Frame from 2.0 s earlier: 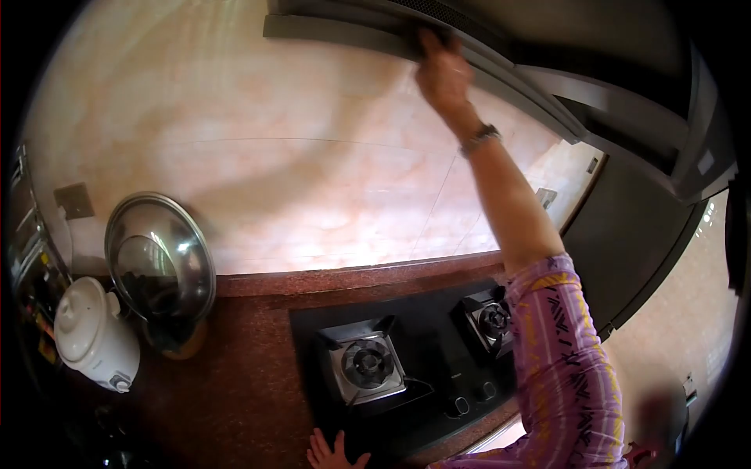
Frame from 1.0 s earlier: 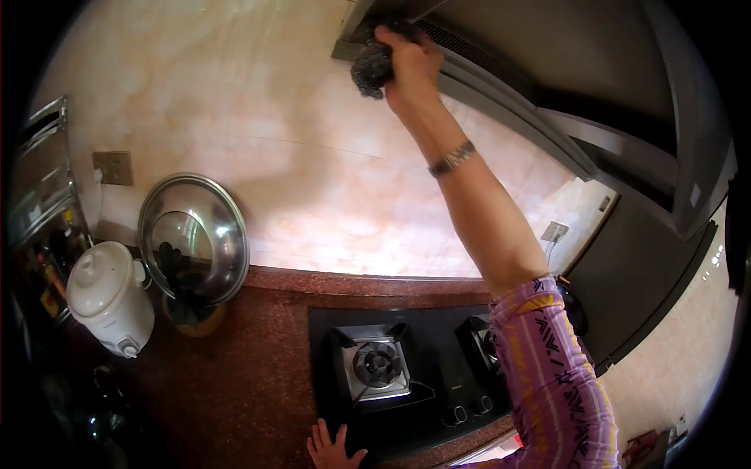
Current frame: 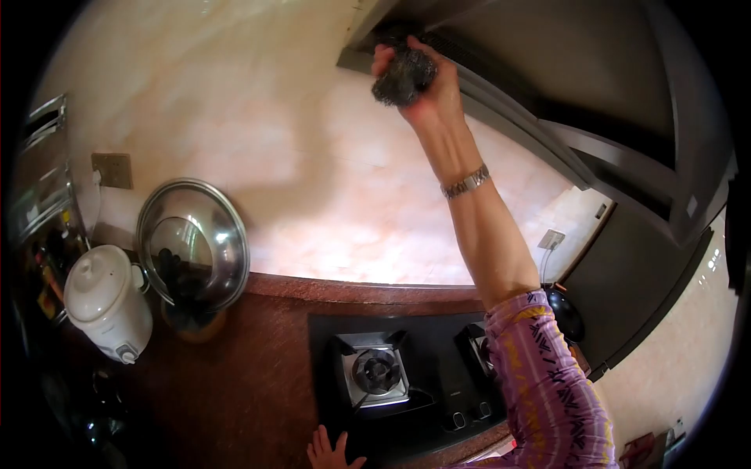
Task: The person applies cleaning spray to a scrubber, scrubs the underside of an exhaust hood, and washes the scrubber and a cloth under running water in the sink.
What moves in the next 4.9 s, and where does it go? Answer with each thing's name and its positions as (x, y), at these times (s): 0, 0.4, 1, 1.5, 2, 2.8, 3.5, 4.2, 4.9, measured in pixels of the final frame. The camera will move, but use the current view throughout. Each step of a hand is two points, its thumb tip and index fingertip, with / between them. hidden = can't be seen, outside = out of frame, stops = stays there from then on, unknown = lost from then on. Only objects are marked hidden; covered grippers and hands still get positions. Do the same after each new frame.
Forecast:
dark steel wool scrubber: (402, 73) (399, 101) (298, 404) outside hidden hidden hidden hidden hidden
left hand: (363, 459)/(343, 432) (361, 456)/(343, 436) outside outside unknown
right hand: (411, 42)/(391, 44) (397, 80)/(395, 80) (302, 420)/(279, 400) outside unknown

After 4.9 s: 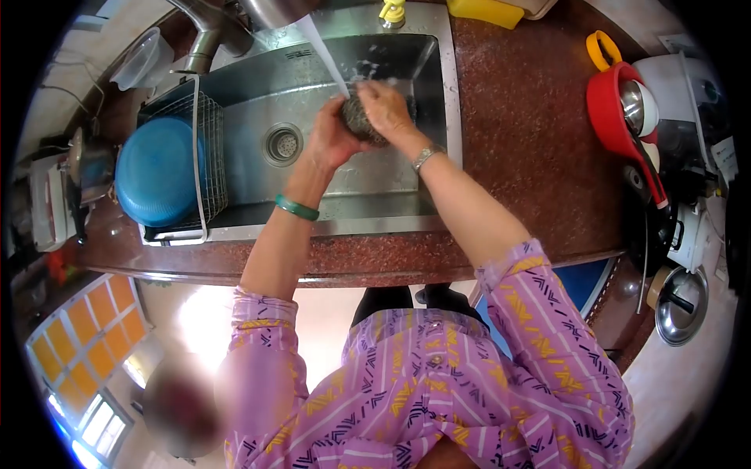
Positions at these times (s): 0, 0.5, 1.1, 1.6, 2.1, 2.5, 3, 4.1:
dark steel wool scrubber: (399, 107) (399, 107) (368, 105) (353, 106) (352, 116) (353, 117) (390, 127) (353, 104)
grey knitted dishcloth: (363, 118) (346, 113) (293, 141) (260, 165) (262, 183) (262, 184) (261, 183) (256, 186)
left hand: (337, 91)/(364, 90) (323, 90)/(349, 90) (272, 128)/(296, 121) (234, 162)/(256, 147) (237, 181)/(258, 165) (236, 183)/(257, 166) (235, 186)/(256, 168) (228, 190)/(245, 171)
right hand: (353, 98)/(358, 88) (349, 109)/(346, 97) (371, 117)/(380, 95) (359, 110)/(356, 89) (364, 114)/(351, 90) (363, 119)/(347, 93) (392, 120)/(382, 108) (361, 108)/(348, 80)

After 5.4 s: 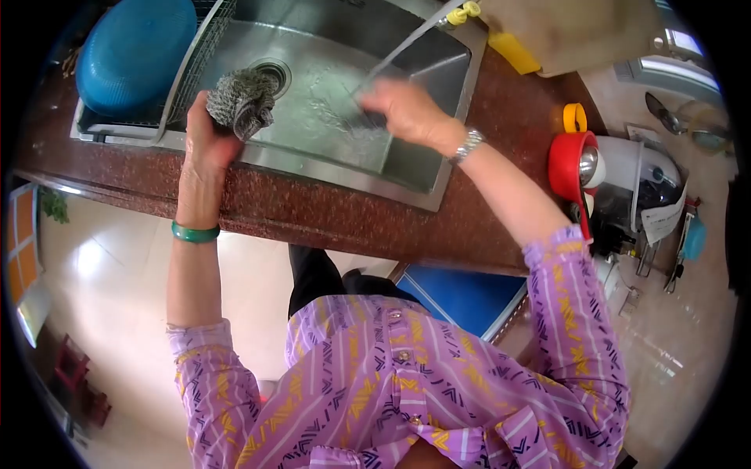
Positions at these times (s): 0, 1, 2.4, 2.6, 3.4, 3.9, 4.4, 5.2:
dark steel wool scrubber: (371, 113) (406, 94) (410, 64) (410, 59) (431, 50) (395, 65) (395, 71) (391, 101)
grey knitted dishcloth: (242, 102) (248, 100) (362, 111) (361, 107) (306, 103) (307, 111) (303, 112) (282, 114)
left hand: (213, 88)/(244, 74) (224, 76)/(258, 73) (375, 78)/(379, 81) (376, 73)/(381, 78) (306, 62)/(311, 69) (308, 69)/(311, 77) (303, 70)/(304, 76) (272, 74)/(285, 79)
right hand: (391, 108)/(375, 104) (423, 104)/(415, 67) (416, 78)/(428, 51) (416, 72)/(428, 44) (427, 64)/(441, 39) (402, 77)/(411, 47) (399, 83)/(401, 53) (408, 113)/(393, 80)

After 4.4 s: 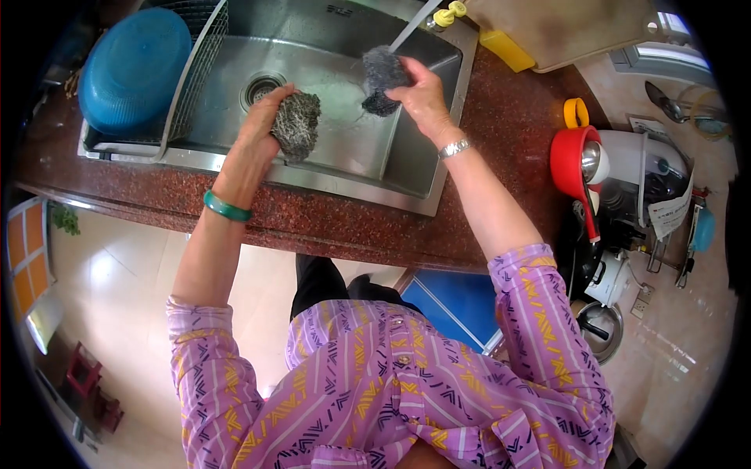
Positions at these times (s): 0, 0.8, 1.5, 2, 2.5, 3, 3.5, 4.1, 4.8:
dark steel wool scrubber: (384, 79) (380, 109) (388, 131) (444, 93) outside hidden hidden hidden hidden
grey knitted dishcloth: (296, 124) (275, 128) (283, 111) (320, 92) (354, 76) (374, 63) (372, 86) (349, 83) (344, 88)
left hand: (293, 84)/(295, 90) (263, 90)/(276, 94) (268, 76)/(279, 79) (311, 57)/(322, 64) (335, 44)/(346, 49) (370, 63)/(386, 64) (357, 66)/(377, 71) (352, 65)/(376, 71) (331, 64)/(352, 69)
right hand: (388, 90)/(389, 60) (396, 119)/(381, 87) (393, 143)/(395, 124) (455, 105)/(458, 75) outside (369, 63)/(387, 57) (367, 70)/(368, 66) (352, 80)/(354, 63) (343, 102)/(348, 65)

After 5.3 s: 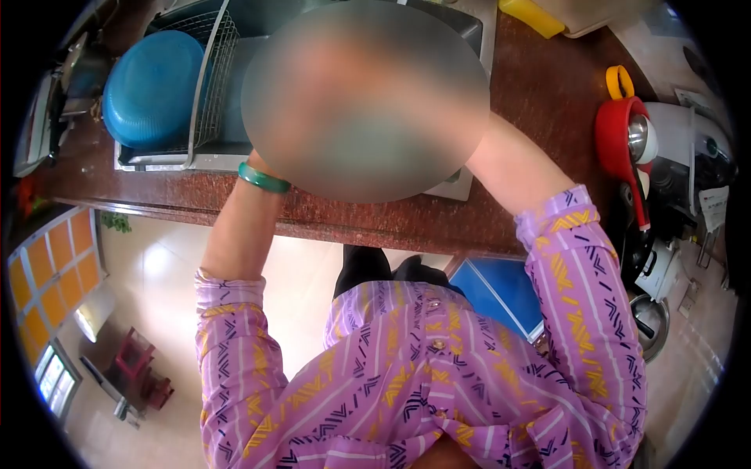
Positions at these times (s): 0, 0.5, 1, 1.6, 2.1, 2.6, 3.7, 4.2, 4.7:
grey knitted dishcloth: hidden hidden hidden (563, 86) (577, 136) (611, 188) (528, 212) outside (401, 99)
left hand: (311, 41)/(340, 41) (293, 38)/(325, 39) (352, 70)/(362, 74) (330, 28)/(315, 29) outside (606, 163)/(620, 123) (593, 242)/(583, 73) unknown
right hand: (294, 66)/(303, 53) (286, 43)/(300, 42) (383, 43)/(381, 46) (604, 55)/(576, 47) (631, 117)/(619, 111) (653, 170)/(640, 167) (632, 154)/(620, 126) (352, 97)/(367, 30) (397, 84)/(383, 61)

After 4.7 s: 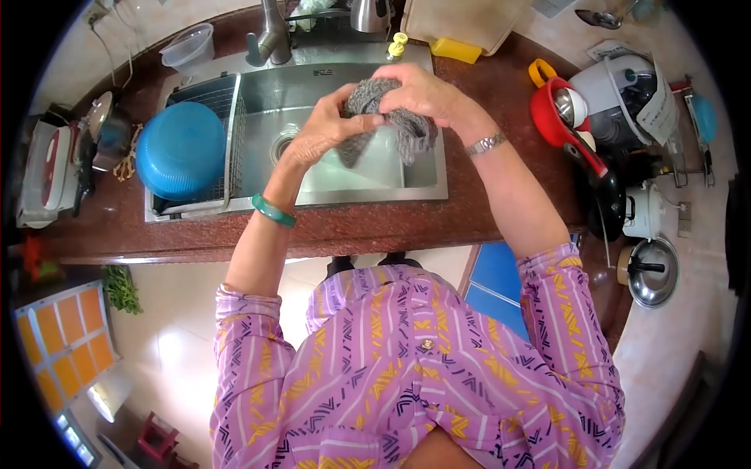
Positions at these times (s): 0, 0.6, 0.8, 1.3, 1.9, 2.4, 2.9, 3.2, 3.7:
grey knitted dishcloth: (385, 117) (375, 109) (367, 110) (360, 123) (352, 122) (342, 126) (356, 117) (363, 112) (373, 120)
left hand: (375, 117)/(373, 92) (399, 113)/(368, 87) (387, 129)/(383, 118) (355, 139)/(353, 126) (355, 147)/(354, 133) (357, 123)/(357, 134) (350, 121)/(349, 108) (358, 123)/(359, 109) (376, 132)/(369, 134)
right hand: (382, 108)/(371, 100) (393, 73)/(384, 75) (387, 82)/(377, 75) (376, 121)/(373, 110) (375, 118)/(367, 115) (359, 110)/(335, 92) (360, 133)/(371, 132) (372, 126)/(371, 115) (388, 118)/(381, 108)

